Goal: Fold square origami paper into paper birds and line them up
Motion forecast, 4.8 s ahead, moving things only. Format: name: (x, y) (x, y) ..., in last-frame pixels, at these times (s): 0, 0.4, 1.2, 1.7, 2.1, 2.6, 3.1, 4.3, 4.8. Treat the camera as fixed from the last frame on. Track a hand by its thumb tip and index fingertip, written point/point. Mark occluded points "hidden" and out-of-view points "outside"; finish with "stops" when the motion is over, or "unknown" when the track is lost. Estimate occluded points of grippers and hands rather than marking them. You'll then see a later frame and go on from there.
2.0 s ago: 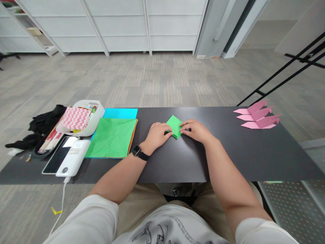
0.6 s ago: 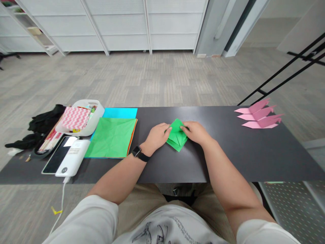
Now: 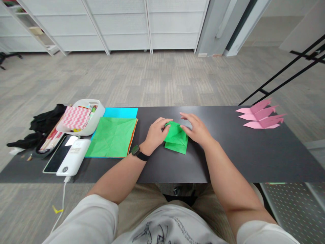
folded green origami paper: (176, 137) (174, 127) (176, 123) (176, 125) (177, 124) (175, 126) stops
left hand: (168, 126)/(172, 121) (161, 123)/(167, 116) (169, 134)/(176, 133) (174, 139)/(177, 136) (172, 133)/(173, 134) (173, 132)/(170, 133) (172, 132)/(170, 134) (173, 134)/(169, 131) (173, 134)/(169, 130)
right hand: (182, 127)/(177, 115) (177, 134)/(176, 133) (188, 123)/(183, 124) (186, 124)/(180, 126) (188, 122)/(184, 122) (182, 125)/(181, 126) (182, 125)/(181, 126) (175, 133)/(177, 120) (175, 133)/(177, 119)

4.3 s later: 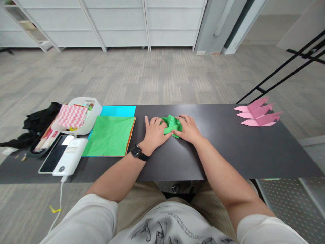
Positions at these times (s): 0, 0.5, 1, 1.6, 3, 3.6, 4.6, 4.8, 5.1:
left hand: (171, 133)/(167, 129) (171, 132)/(167, 129) (171, 133)/(167, 128) (171, 133)/(167, 128) (168, 126)/(168, 118) (167, 124)/(169, 118) (172, 131)/(174, 124) (172, 131)/(173, 126) (170, 131)/(172, 127)
right hand: (173, 131)/(175, 118) (173, 131)/(176, 117) (179, 126)/(183, 114) (185, 122)/(191, 114) (180, 122)/(183, 119) (180, 123)/(178, 120) (177, 125)/(176, 121) (176, 126)/(174, 122) (175, 130)/(174, 122)

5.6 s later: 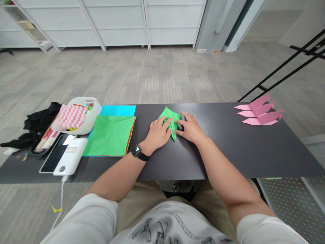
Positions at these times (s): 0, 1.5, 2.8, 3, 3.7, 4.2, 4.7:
folded green origami paper: (171, 122) (172, 127) (175, 130) stops
left hand: (169, 129)/(172, 119) (165, 127)/(169, 126) (168, 126)/(170, 118) (168, 126)/(170, 117) (177, 141)/(173, 128) (181, 147)/(174, 130) (185, 156)/(185, 143)
right hand: (175, 132)/(175, 124) (177, 129)/(174, 127) (175, 130)/(172, 126) (175, 129)/(172, 126) stops

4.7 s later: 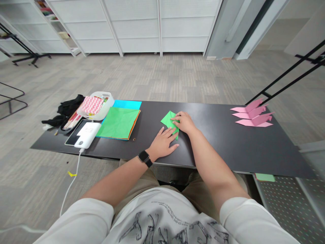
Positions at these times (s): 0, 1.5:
left hand: (177, 145)/(179, 135) (172, 131)/(175, 125)

